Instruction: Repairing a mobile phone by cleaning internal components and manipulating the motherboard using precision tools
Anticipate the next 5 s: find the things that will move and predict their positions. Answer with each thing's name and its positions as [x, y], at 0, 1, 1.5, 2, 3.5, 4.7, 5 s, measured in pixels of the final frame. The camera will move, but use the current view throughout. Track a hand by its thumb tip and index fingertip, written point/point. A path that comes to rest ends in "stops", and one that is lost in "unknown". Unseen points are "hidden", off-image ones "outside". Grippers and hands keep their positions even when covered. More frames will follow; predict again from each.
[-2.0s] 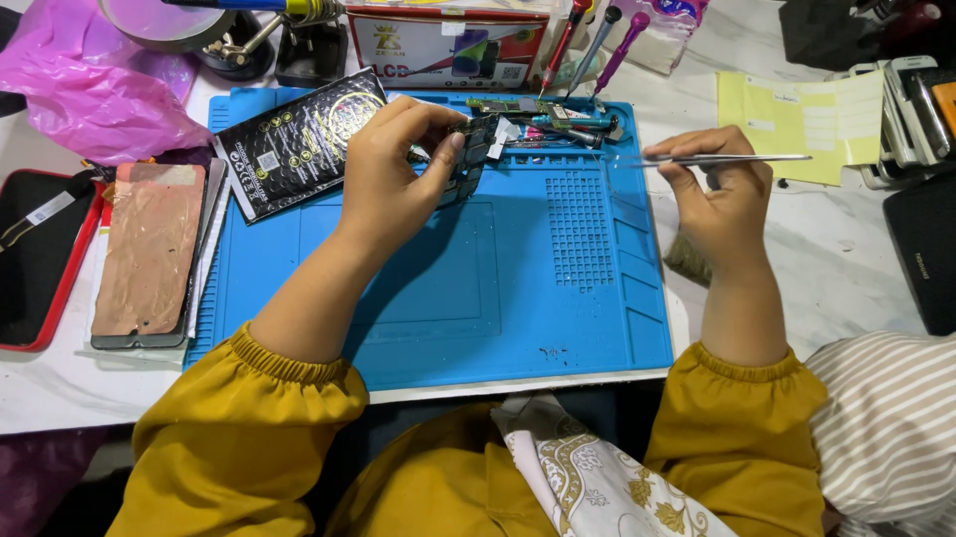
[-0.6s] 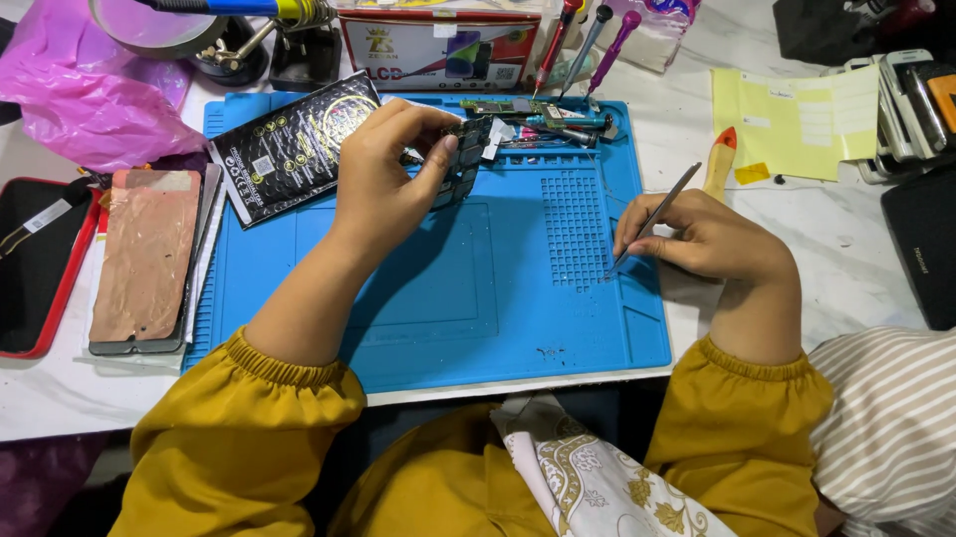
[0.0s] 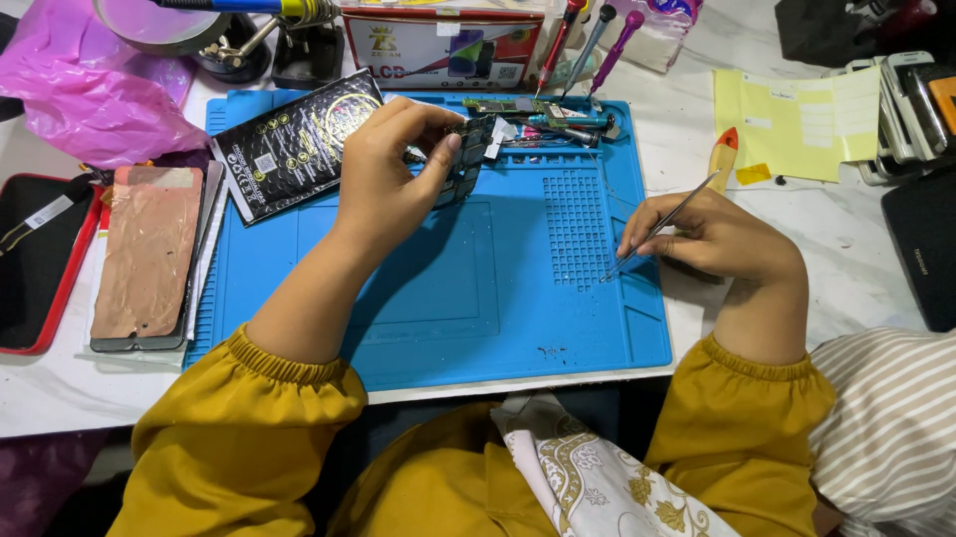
metal tweezers: [662, 224] [679, 150] [669, 159] [648, 203] [679, 186] [678, 176] [690, 165]
right hand: [638, 248]/[630, 255] [628, 146]/[635, 145] [620, 168]/[627, 167] [610, 229]/[606, 223] [638, 207]/[630, 213] [633, 194]/[638, 196] [639, 178]/[647, 178]

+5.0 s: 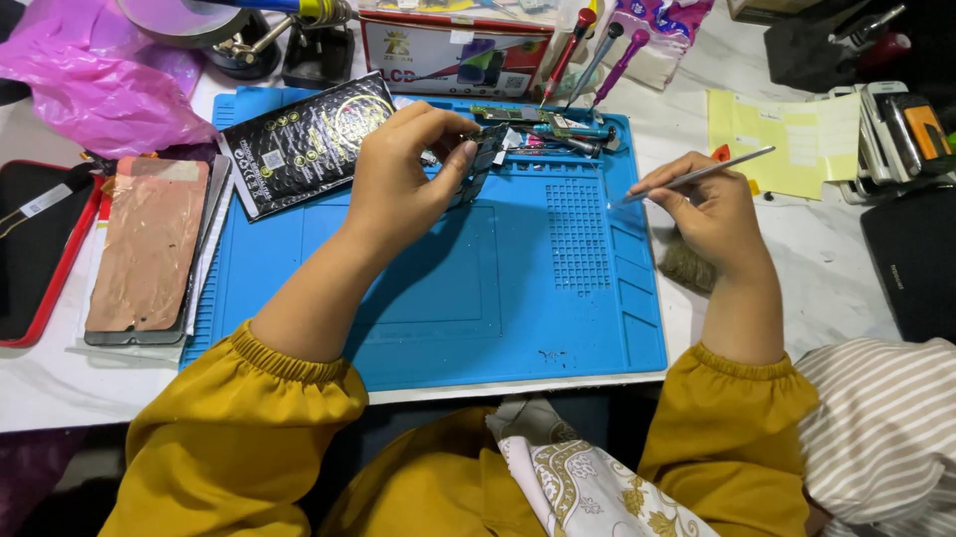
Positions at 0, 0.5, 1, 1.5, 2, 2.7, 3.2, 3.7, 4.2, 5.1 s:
phone motherboard: [480, 164] [488, 162] [479, 164] [487, 161] [484, 163] [484, 160] [474, 158] [499, 255] [537, 261] [549, 221]
metal tweezers: [692, 178] [662, 175] [653, 200] [660, 185] [682, 159] [698, 156] [627, 190] [533, 213] [509, 168] [584, 344]
left hand: [469, 142]/[474, 131] [469, 141]/[477, 131] [466, 142]/[472, 129] [467, 143]/[476, 132] [464, 140]/[472, 128] [466, 140]/[472, 123] [455, 164]/[457, 131] [497, 224]/[509, 175] [530, 212]/[538, 112] [743, 319]/[783, 334]
right hand: [642, 189]/[650, 189] [618, 167]/[625, 165] [618, 181]/[609, 192] [624, 177]/[623, 172] [639, 153]/[649, 157] [668, 154]/[662, 161] [597, 189]/[600, 183] [567, 204]/[563, 199] [542, 173]/[529, 170] [345, 406]/[328, 373]

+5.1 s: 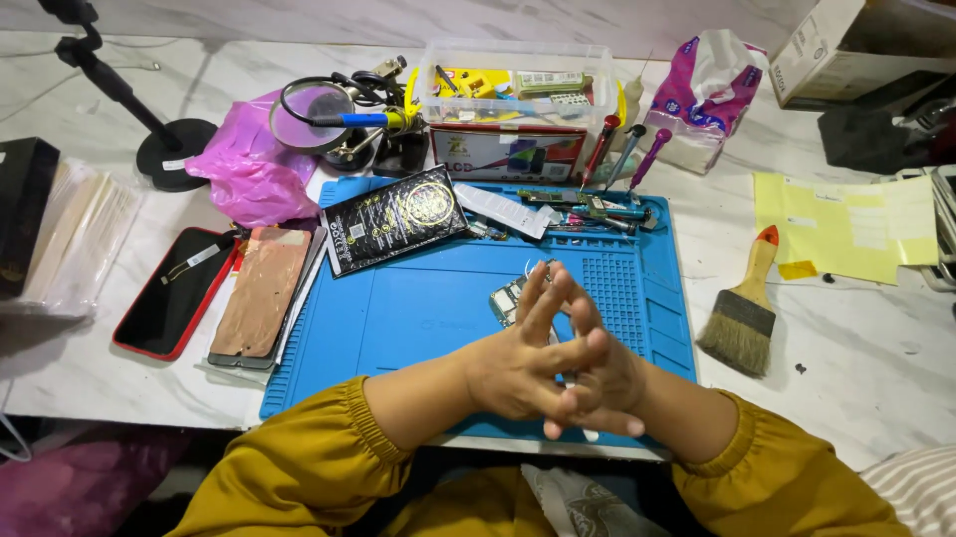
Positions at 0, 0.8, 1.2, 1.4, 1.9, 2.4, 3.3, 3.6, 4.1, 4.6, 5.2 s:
metal tweezers: [580, 406] [580, 422] [572, 421] [583, 390] [608, 320] [630, 261] [631, 262] [614, 270] [606, 272] [651, 232] [660, 223]
left hand: [760, 402]/[802, 422] [767, 399]/[819, 409] [788, 375]/[849, 379] [581, 344]/[626, 357] [573, 358]/[599, 319] [545, 331]/[534, 272] [522, 334]/[527, 275] stops
right hand: [379, 436]/[364, 401] [357, 416]/[315, 395] [325, 389]/[274, 371] [544, 338]/[580, 291] [546, 297]/[545, 282] [625, 247]/[633, 254] [587, 269]/[602, 266] [577, 275]/[584, 274] [575, 277]/[582, 277] [614, 231]/[630, 234] [625, 226]/[645, 229]

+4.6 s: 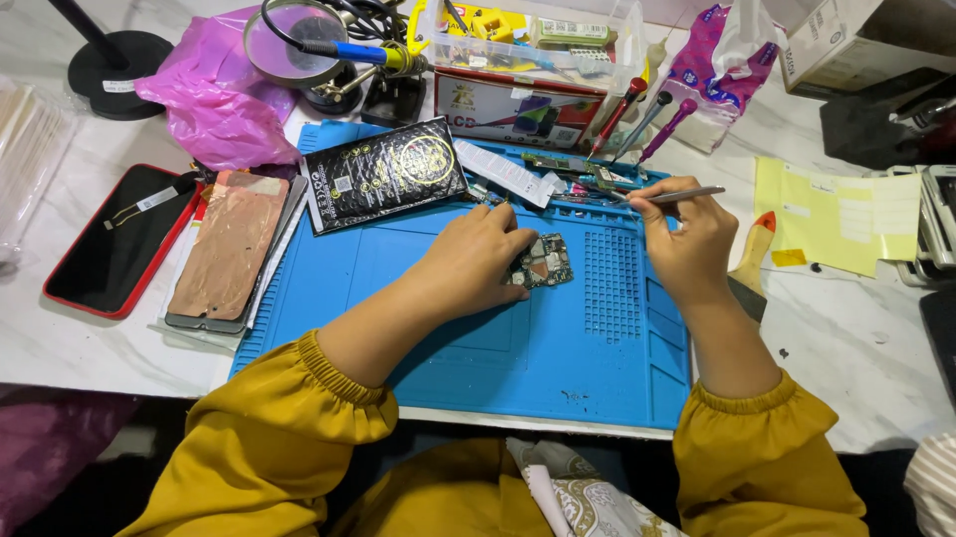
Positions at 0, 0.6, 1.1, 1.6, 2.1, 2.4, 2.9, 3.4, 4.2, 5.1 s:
metal tweezers: [668, 197] [675, 189] [680, 190] [634, 222] [630, 220] [635, 210] [638, 207] [663, 201] [650, 241] [650, 259]
left hand: [520, 296]/[526, 240] [519, 296]/[526, 238] [519, 296]/[527, 238] [518, 297]/[527, 240] [517, 298]/[526, 241] [519, 299]/[528, 241] [517, 300]/[529, 241] [517, 300]/[533, 237] [537, 262]/[551, 240] [534, 252]/[545, 240]
right hand: [629, 194]/[645, 198] [638, 190]/[658, 194] [645, 194]/[665, 196] [592, 228]/[605, 223] [588, 227]/[599, 220] [595, 218]/[608, 215] [603, 214]/[616, 210] [615, 209]/[632, 203] [602, 245]/[617, 247] [597, 259]/[611, 266]

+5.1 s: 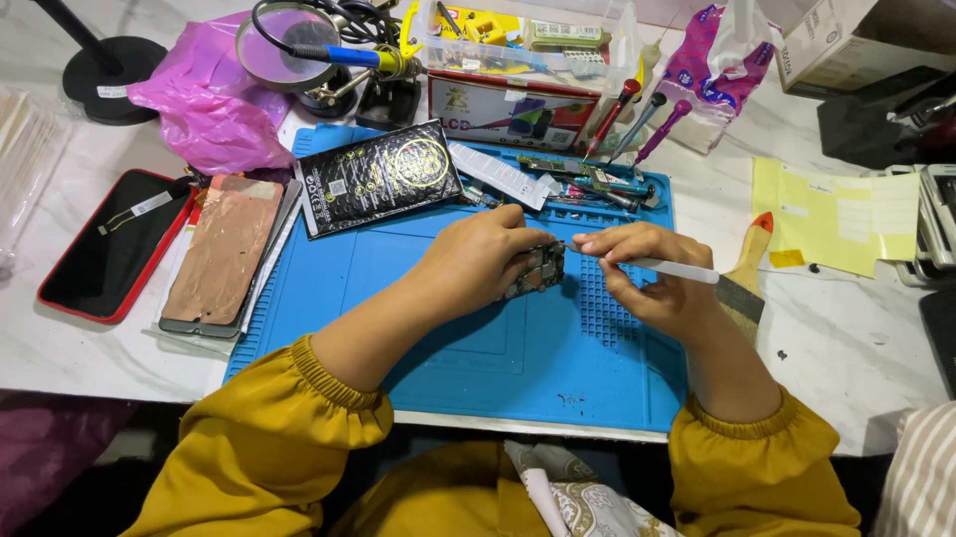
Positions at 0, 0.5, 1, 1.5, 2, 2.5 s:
metal tweezers: [645, 263] [618, 304] [622, 282] [646, 284] [631, 293] [599, 320]
right hand: [592, 263]/[606, 269] [581, 275]/[576, 292] [579, 282]/[583, 290] [592, 269]/[596, 278] [583, 273]/[583, 283] [579, 292]/[570, 296]

